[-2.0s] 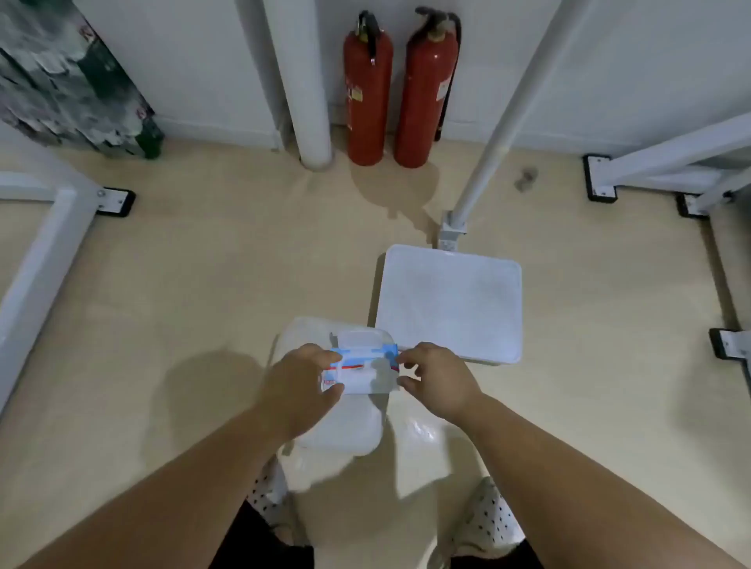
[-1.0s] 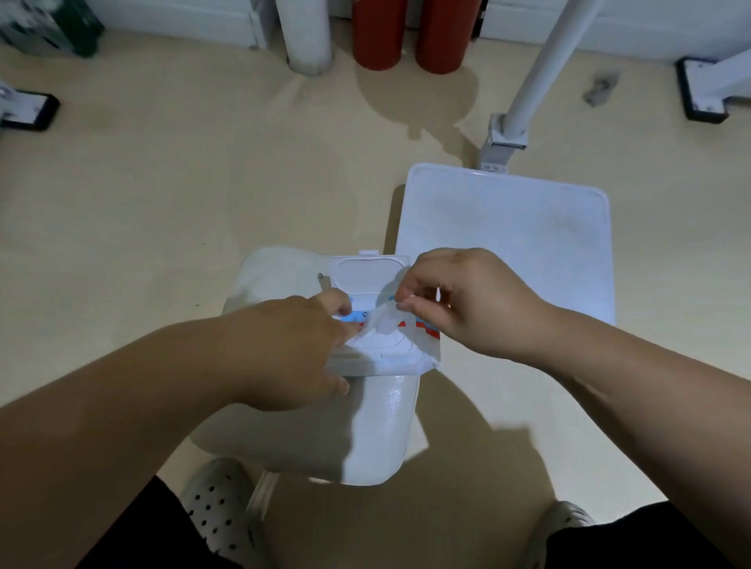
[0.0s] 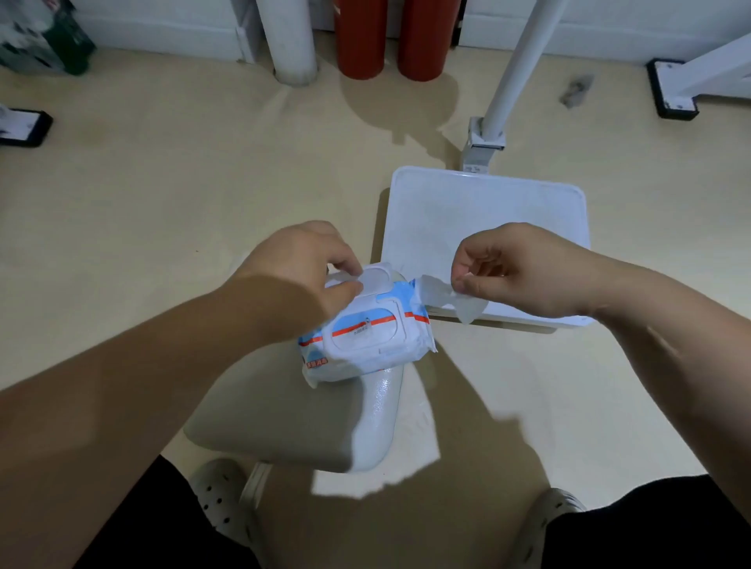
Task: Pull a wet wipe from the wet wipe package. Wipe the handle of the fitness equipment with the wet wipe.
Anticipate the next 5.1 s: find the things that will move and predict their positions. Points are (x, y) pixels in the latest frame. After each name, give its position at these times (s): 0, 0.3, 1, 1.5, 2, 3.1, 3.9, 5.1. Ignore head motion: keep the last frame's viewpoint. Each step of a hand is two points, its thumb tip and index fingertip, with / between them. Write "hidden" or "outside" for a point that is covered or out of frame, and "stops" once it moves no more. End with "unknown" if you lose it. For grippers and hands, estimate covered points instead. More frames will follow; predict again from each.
white and blue wet wipe package: (365, 330) (375, 335) (380, 334) (394, 330) stops
white wet wipe: (453, 297) (451, 304) (442, 298) (461, 214) hidden hidden hidden hidden
left hand: (354, 282)/(360, 271) (368, 331)/(378, 325) (377, 334)/(407, 303) (418, 235)/(410, 92) unknown
right hand: (459, 282)/(463, 289) (454, 294)/(457, 298) (440, 281)/(443, 285) (496, 190)/(504, 189) unknown

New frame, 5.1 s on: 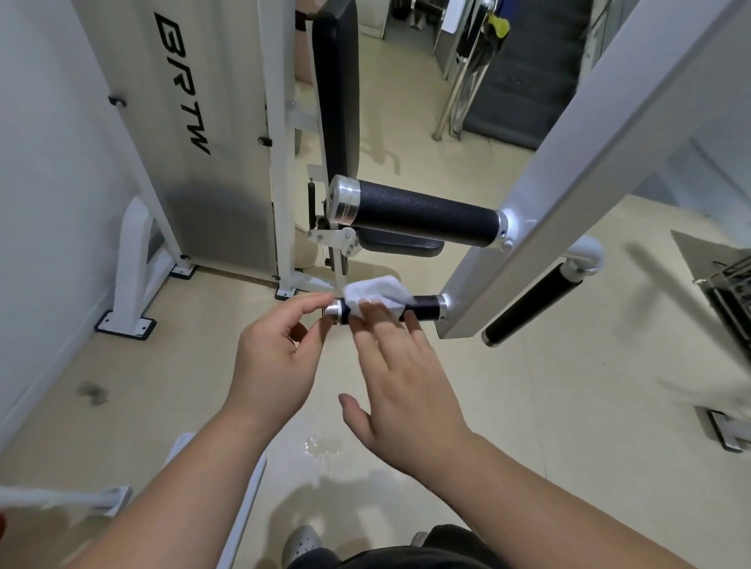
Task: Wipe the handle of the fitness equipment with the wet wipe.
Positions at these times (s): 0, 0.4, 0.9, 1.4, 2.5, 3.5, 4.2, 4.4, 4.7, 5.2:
white wet wipe: (377, 293) (363, 294) (357, 297) (392, 298) (356, 296) (360, 283) (377, 309) (406, 308) (347, 304) (355, 299)
left hand: (327, 319)/(341, 298) (321, 325)/(333, 303) (320, 330)/(335, 308) (328, 329)/(338, 308) (326, 325)/(339, 311) (328, 311)/(334, 292) (312, 358)/(330, 308) (305, 354)/(325, 309) (293, 355)/(329, 311) (302, 350)/(334, 312)
right hand: (349, 396)/(365, 313) (341, 392)/(354, 314) (330, 380)/(345, 311) (347, 389)/(384, 314) (329, 378)/(343, 309) (370, 376)/(357, 297) (397, 395)/(386, 321) (408, 417)/(407, 324) (348, 412)/(347, 321) (341, 401)/(345, 313)

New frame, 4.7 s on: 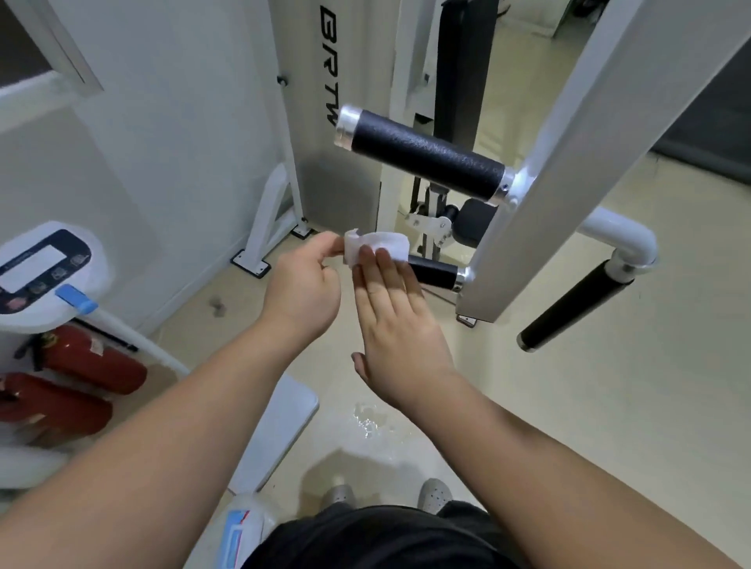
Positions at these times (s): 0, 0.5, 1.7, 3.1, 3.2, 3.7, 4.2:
white wet wipe: (377, 245) (385, 242) (426, 256) (376, 249) (368, 250) (390, 255) (411, 266)
left hand: (317, 271)/(357, 244) (326, 270)/(363, 248) (401, 263)/(421, 249) (404, 247)/(408, 254) (394, 245)/(399, 250) (402, 260)/(413, 246) (437, 245)/(433, 244)
right hand: (356, 343)/(369, 257) (351, 330)/(369, 250) (388, 331)/(417, 257) (421, 350)/(459, 286) (419, 351)/(459, 287) (425, 349)/(467, 279) (429, 337)/(466, 271)

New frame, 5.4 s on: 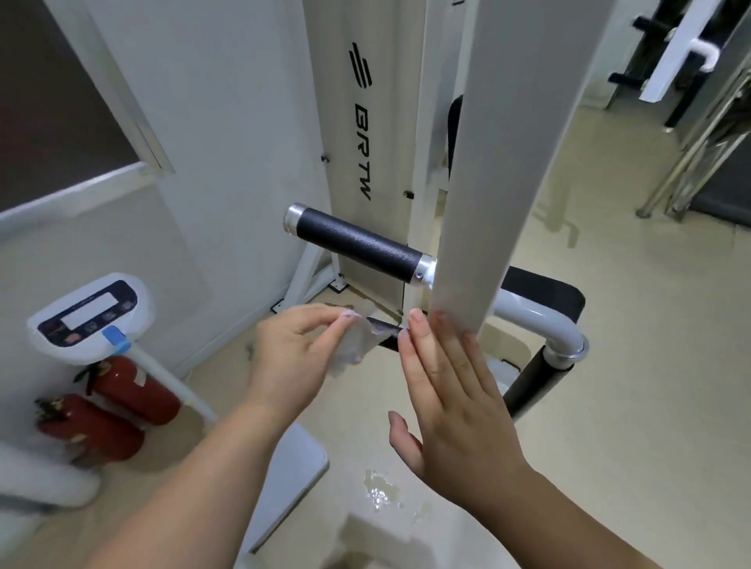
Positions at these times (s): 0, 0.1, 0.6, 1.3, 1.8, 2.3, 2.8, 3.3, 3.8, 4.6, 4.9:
white wet wipe: (356, 337) (325, 324) (380, 259) (417, 266) (418, 263) (421, 285) (417, 257) (383, 236) (368, 206) (392, 242) (318, 245)
left hand: (346, 314)/(360, 314) (305, 299)/(314, 291) (362, 253)/(371, 241) (392, 260)/(404, 240) (394, 250)/(404, 229) (408, 255)/(418, 242) (403, 253)/(407, 224) (394, 245)/(356, 209) (359, 203)/(310, 175) (387, 215)/(395, 209) (340, 225)/(372, 224)
right hand: (399, 401)/(410, 323) (400, 398)/(422, 317) (410, 382)/(449, 291) (417, 373)/(453, 281) (437, 363)/(455, 275) (434, 370)/(453, 283) (427, 372)/(451, 283) (414, 371)/(455, 282) (429, 380)/(446, 285) (396, 352)/(425, 268) (373, 349)/(404, 276)

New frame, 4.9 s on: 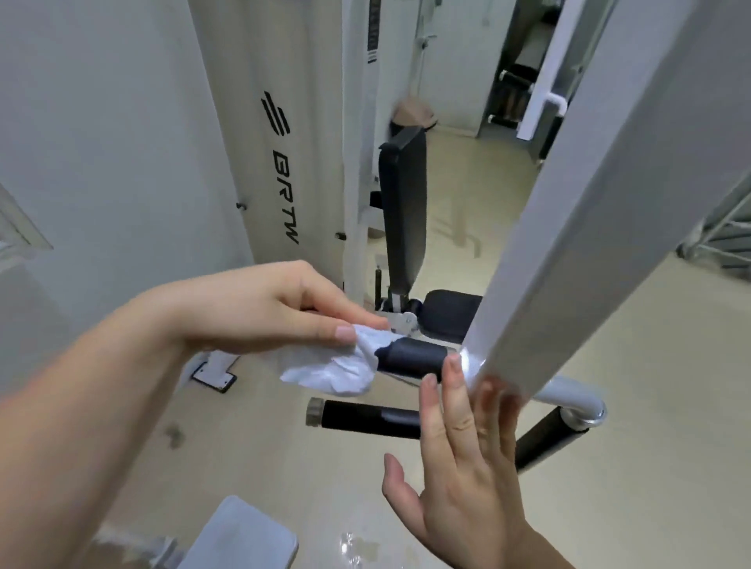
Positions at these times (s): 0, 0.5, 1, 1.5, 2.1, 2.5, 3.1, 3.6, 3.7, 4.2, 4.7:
white wet wipe: (334, 361) (337, 362) (345, 359) (418, 425) (524, 523) outside outside (612, 554) (616, 544) (569, 542) (553, 540)
left hand: (358, 334)/(391, 325) (358, 347)/(414, 352) (362, 345)/(415, 340) (429, 359)/(466, 324) (515, 552)/(497, 490) outside (587, 565)/(584, 545) (586, 555)/(576, 507) (611, 548)/(574, 485) (544, 461)/(585, 389) (539, 470)/(596, 395)
right hand: (394, 448)/(428, 370) (407, 439)/(438, 373) (409, 436)/(442, 369) (415, 453)/(451, 368) outside outside outside (596, 516)/(606, 525) (601, 508)/(610, 515) (566, 514)/(576, 517) (559, 550)/(565, 539)

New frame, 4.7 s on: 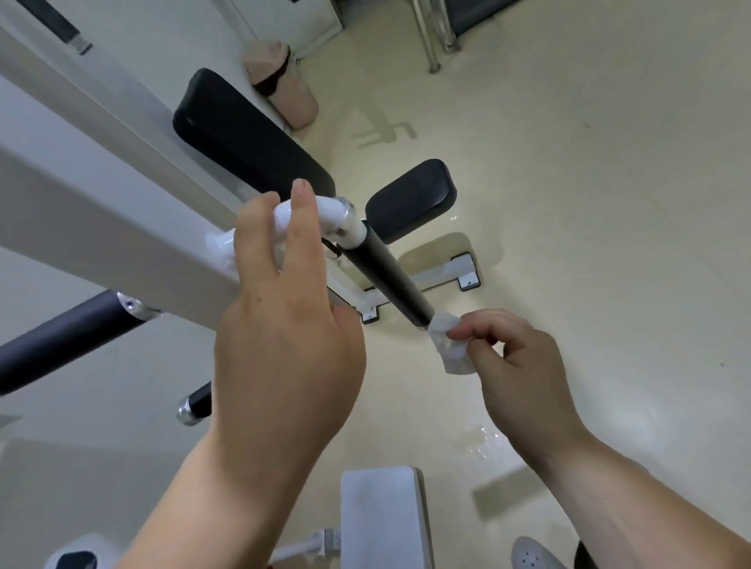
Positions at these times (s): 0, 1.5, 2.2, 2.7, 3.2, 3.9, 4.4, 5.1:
white wet wipe: (452, 344) (390, 281) (386, 282) (379, 273) (374, 252) (425, 285) (428, 299) (402, 284)
left hand: (314, 305)/(303, 190) (283, 324)/(280, 200) (279, 321)/(285, 202) (283, 325)/(288, 205) (295, 334)/(293, 212) (354, 316)/(292, 197) (380, 345)/(287, 211) (397, 335)/(302, 234)
right hand: (475, 346)/(449, 337) (350, 345)/(395, 252) (351, 340)/(370, 244) (361, 329)/(348, 237) (381, 331)/(343, 219) (467, 317)/(382, 286) (468, 333)/(380, 302) (478, 310)/(394, 313)

